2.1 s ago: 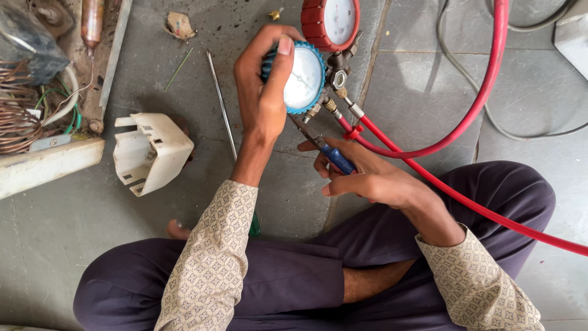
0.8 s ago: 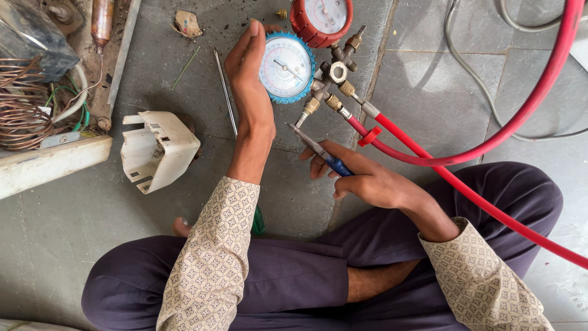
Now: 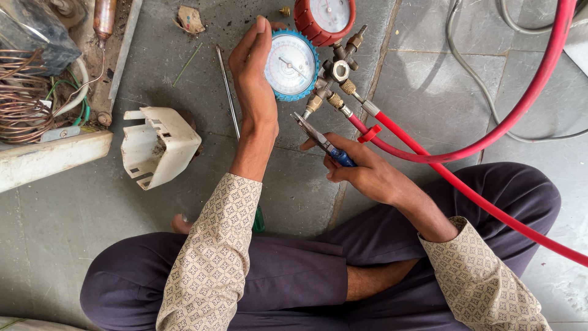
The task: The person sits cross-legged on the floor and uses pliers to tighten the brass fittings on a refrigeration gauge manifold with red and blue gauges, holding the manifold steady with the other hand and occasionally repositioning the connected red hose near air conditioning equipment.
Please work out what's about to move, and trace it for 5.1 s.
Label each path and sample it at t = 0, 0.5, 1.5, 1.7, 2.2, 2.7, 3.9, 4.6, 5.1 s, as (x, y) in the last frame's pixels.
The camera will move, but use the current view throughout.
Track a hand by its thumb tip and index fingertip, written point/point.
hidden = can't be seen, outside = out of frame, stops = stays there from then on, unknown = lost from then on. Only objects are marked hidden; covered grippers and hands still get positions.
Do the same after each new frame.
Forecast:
gauge manifold with red and blue dials: (317, 55) (316, 55) (317, 53) (319, 56) (315, 53) (307, 49) (291, 48) (307, 53) (313, 48)
pliers with blue and red handles: (330, 149) (334, 148) (328, 150) (332, 149) (337, 157) (330, 154) (364, 174) (347, 173) (315, 167)
left hand: (259, 32)/(283, 31) (260, 31)/(282, 31) (263, 28)/(282, 27) (270, 28)/(288, 35) (260, 32)/(282, 32) (242, 30)/(270, 34) (226, 36)/(257, 40) (259, 33)/(277, 50) (276, 20)/(291, 40)
right hand: (330, 178)/(305, 147) (314, 180)/(318, 158) (304, 170)/(331, 174) (316, 158)/(332, 147) (320, 167)/(318, 153) (316, 161)/(298, 157) (342, 178)/(338, 161) (341, 167)/(329, 160) (316, 172)/(318, 152)

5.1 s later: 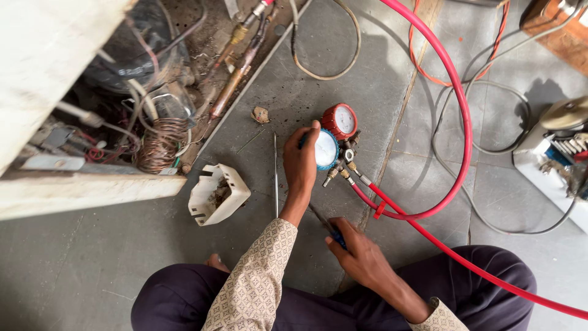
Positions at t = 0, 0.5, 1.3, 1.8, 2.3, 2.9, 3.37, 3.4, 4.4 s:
gauge manifold with red and blue dials: (337, 144) (341, 141) (338, 140) (334, 144) (343, 144) (346, 148) (356, 144) (356, 144) (361, 142)
pinkish-red charging hose: (462, 103) (462, 103) (479, 135) (492, 146) (474, 109) (482, 102) (463, 121) (460, 121) (451, 103)
small red plastic hose clip: (379, 211) (379, 211) (395, 209) (433, 213) (469, 157) outside (270, 5) (260, 15) (261, 13)
left hand: (315, 123)/(320, 137) (329, 127)/(322, 130) (315, 123)/(320, 131) (311, 123)/(317, 130) (323, 124)/(325, 132) (329, 132)/(330, 141) (342, 125)/(339, 137) (343, 125)/(340, 136) (349, 119)/(348, 130)
right hand: (329, 241)/(331, 224) (340, 235)/(338, 210) (393, 202)/(387, 202) (434, 211)/(422, 210) (476, 151)/(463, 154) outside (291, 3)/outside (286, 10)/outside (279, 24)/(285, 5)

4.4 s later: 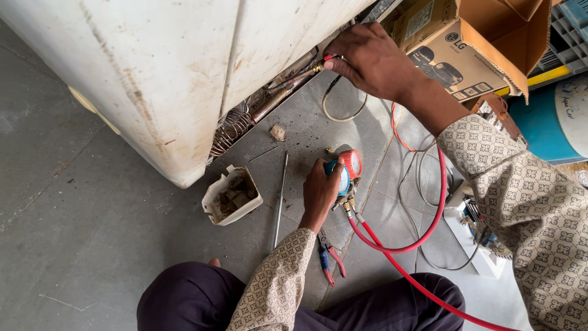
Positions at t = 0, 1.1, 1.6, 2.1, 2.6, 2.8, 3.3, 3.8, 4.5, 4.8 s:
pinkish-red charging hose: (442, 161) (443, 153) (442, 150) (440, 148) (440, 146) (439, 146) (439, 145) (439, 151) (443, 156) (441, 161)
right hand: (329, 69)/(331, 57) (316, 68)/(312, 53) (324, 68)/(313, 49) (324, 57)/(313, 48) (331, 62)/(326, 52) (332, 67)/(328, 58) (334, 70)/(335, 53) (322, 71)/(323, 53) (319, 72)/(315, 51) (322, 67)/(326, 56)

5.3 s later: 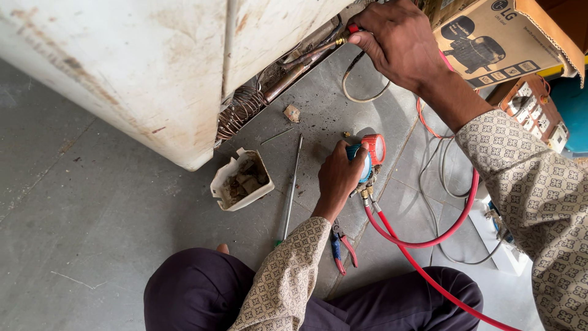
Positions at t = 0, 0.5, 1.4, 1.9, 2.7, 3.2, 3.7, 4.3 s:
gauge manifold with red and blue dials: (367, 162) (367, 162) (367, 162) (364, 163) (347, 164) (340, 165) (343, 166) (347, 167)
pliers with blue and red handles: (339, 240) (339, 240) (339, 240) (339, 240) (339, 240) (325, 240) (325, 238) (323, 245)
pinkish-red charging hose: (475, 175) (476, 180) (475, 159) (477, 170) (478, 186) stops
left hand: (366, 144)/(352, 151) (366, 144)/(353, 151) (368, 142)/(353, 148) (363, 142)/(350, 150) (332, 148)/(328, 152) (325, 148)/(325, 154) (326, 149)/(326, 155) (330, 150)/(330, 156)

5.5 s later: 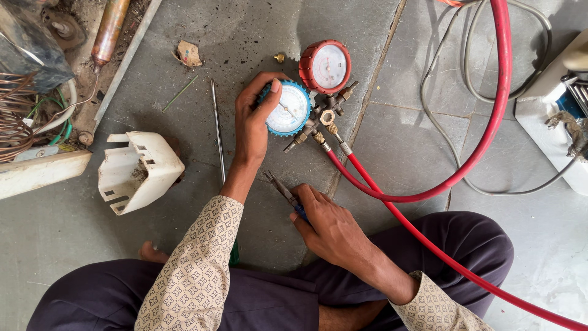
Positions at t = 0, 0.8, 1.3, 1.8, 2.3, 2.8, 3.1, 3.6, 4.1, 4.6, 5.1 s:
pliers with blue and red handles: (296, 204) (295, 205) (295, 204) (294, 204) (294, 205) (294, 205) (293, 205) (293, 204) (308, 181) (311, 175) (317, 172)
left hand: (276, 83)/(287, 87) (276, 81)/(287, 87) (278, 80)/(288, 88) (277, 80)/(289, 90) (277, 78)/(289, 89) (276, 78)/(288, 89) (275, 77)/(288, 90) (274, 78)/(287, 89) (269, 72)/(272, 96) (271, 66)/(271, 94) (277, 66)/(281, 89)
right hand: (293, 217)/(296, 198) (293, 217)/(296, 199) (292, 217)/(295, 198) (291, 216)/(294, 197) (292, 217)/(293, 197) (291, 217)/(293, 196) (291, 217)/(293, 195) (290, 216)/(293, 193) (297, 193)/(298, 187) (302, 184)/(297, 164) (305, 182)/(303, 171)

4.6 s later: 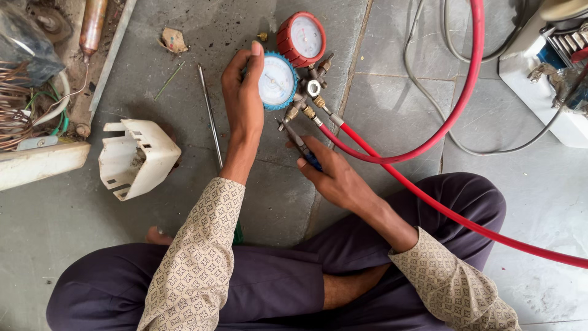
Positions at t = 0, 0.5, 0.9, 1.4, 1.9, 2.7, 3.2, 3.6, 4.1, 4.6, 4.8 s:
left hand: (255, 47)/(259, 76) (262, 46)/(269, 71) (258, 44)/(262, 72) (262, 44)/(269, 71) (263, 44)/(270, 71) (256, 43)/(265, 73) (261, 43)/(266, 74) (262, 42)/(270, 72) (257, 42)/(267, 71) (253, 42)/(273, 66) (254, 39)/(268, 66)
right hand: (297, 162)/(291, 144) (300, 160)/(297, 151) (298, 155)/(290, 142) (293, 151)/(284, 136) (294, 150)/(288, 141) (285, 151)/(285, 160) (290, 154)/(282, 154) (294, 151)/(284, 151) (287, 161)/(304, 163) (277, 176)/(306, 169) (279, 168)/(300, 171)

